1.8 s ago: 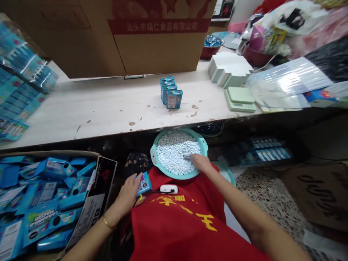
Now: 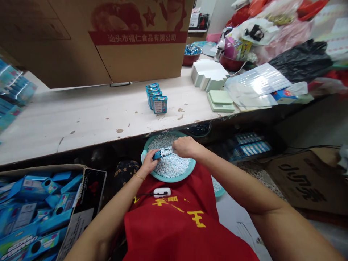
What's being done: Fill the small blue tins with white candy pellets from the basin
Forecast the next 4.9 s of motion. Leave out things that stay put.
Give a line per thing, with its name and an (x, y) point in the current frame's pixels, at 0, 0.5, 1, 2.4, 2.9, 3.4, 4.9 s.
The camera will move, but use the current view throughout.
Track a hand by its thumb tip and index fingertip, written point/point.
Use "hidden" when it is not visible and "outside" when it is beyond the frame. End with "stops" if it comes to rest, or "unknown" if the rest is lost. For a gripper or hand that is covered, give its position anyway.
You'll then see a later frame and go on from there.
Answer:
small blue candy tin: (160, 154) (162, 154) (161, 154) (157, 155) (148, 152) (157, 152) (152, 152)
narrow metal scoop: (170, 151) (169, 150) (172, 158) (181, 158) (172, 154) (170, 149) (173, 152)
left hand: (159, 159)/(160, 151) (160, 158)/(160, 150) (160, 155)/(158, 151) (158, 156)/(155, 151) (148, 155)/(145, 150) (157, 156)/(156, 149) (152, 157)/(149, 150)
right hand: (176, 149)/(175, 149) (177, 148)/(176, 148) (174, 161)/(173, 157) (188, 159)/(185, 157) (176, 158)/(174, 153) (176, 150)/(173, 147) (180, 155)/(177, 151)

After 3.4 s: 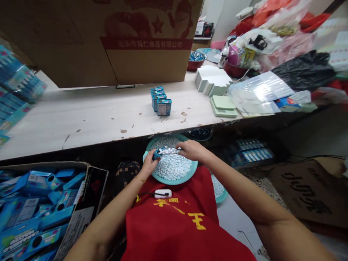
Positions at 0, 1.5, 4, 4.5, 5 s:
small blue candy tin: (159, 154) (154, 153) (164, 113) stops
small blue candy tin: hidden hidden hidden (58, 220) (83, 187)
narrow metal scoop: (172, 151) (176, 154) (169, 171) (176, 166) (175, 164)
right hand: (179, 153)/(176, 150) (182, 158)/(179, 154) (173, 173)/(173, 171) (179, 170)/(180, 166) unknown

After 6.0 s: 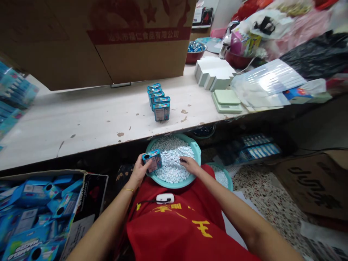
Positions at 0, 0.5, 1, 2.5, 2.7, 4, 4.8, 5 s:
small blue candy tin: (152, 161) (159, 154) (166, 157) (162, 156) (165, 157) (159, 157) (160, 157) (159, 160)
narrow metal scoop: (177, 159) (182, 153) (176, 156) (176, 154) (173, 154) (178, 155) (186, 157) (180, 163)
left hand: (153, 160)/(150, 155) (161, 159)/(157, 151) (166, 162)/(165, 154) (163, 160)/(161, 153) (164, 162)/(163, 154) (160, 161)/(157, 154) (160, 161)/(157, 155) (160, 158)/(156, 155)
right hand: (180, 164)/(178, 159) (191, 158)/(186, 153) (185, 159)/(182, 158) (184, 159)/(180, 155) (179, 156)/(178, 156) (185, 160)/(180, 156) (194, 161)/(190, 158) (186, 166)/(182, 163)

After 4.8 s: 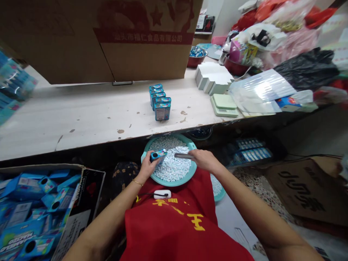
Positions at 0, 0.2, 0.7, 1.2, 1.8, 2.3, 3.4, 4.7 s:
small blue candy tin: (158, 155) (158, 158) (151, 157) (161, 157) (158, 158) (159, 156) (163, 116) (163, 116)
narrow metal scoop: (183, 156) (177, 162) (176, 157) (173, 155) (178, 152) (172, 153) (181, 162) (171, 159)
left hand: (159, 159)/(156, 153) (158, 156)/(154, 153) (152, 159)/(148, 153) (162, 161)/(161, 154) (159, 163)/(156, 156) (160, 159)/(157, 152) (57, 214)/(47, 206) (142, 161)/(137, 156)
right hand: (191, 159)/(187, 157) (183, 165)/(179, 162) (182, 162)/(178, 156) (180, 156)/(178, 156) (187, 154)/(183, 153) (183, 153)/(178, 150) (186, 169)/(185, 165) (175, 163)/(173, 158)

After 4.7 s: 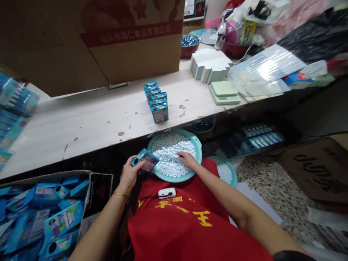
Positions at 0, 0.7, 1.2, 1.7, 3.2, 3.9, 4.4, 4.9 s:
small blue candy tin: (145, 160) (167, 154) (169, 153) (159, 155) (159, 154) (154, 154) (166, 154) (160, 155)
narrow metal scoop: (175, 156) (175, 151) (173, 153) (178, 157) (187, 151) (178, 153) (174, 151) (186, 153)
left hand: (144, 161)/(139, 156) (166, 159)/(165, 152) (167, 159)/(165, 153) (161, 155)/(156, 152) (163, 157)/(158, 151) (158, 157)/(153, 153) (166, 159)/(165, 152) (163, 158)/(159, 153)
right hand: (178, 159)/(176, 154) (181, 153)/(179, 151) (180, 152)/(179, 150) (182, 159)/(179, 157) (194, 152)/(192, 151) (185, 157)/(182, 152) (181, 153)/(180, 151) (192, 154)/(190, 153)

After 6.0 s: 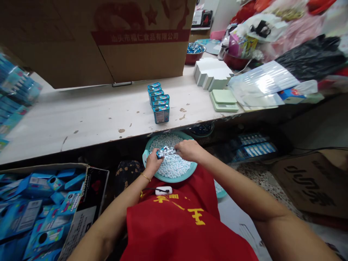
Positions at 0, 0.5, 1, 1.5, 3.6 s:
small blue candy tin: (162, 153) (164, 154) (157, 155) (158, 155) (147, 152)
narrow metal scoop: (172, 151) (172, 152) (176, 160) (175, 157) hidden
left hand: (163, 157)/(161, 151) (163, 157)/(162, 150) (158, 159)/(157, 150) (159, 159)/(158, 151) (153, 156)/(145, 150)
right hand: (178, 151)/(177, 151) (177, 153)/(177, 153) (180, 161)/(178, 160) (183, 159)/(179, 157) unknown

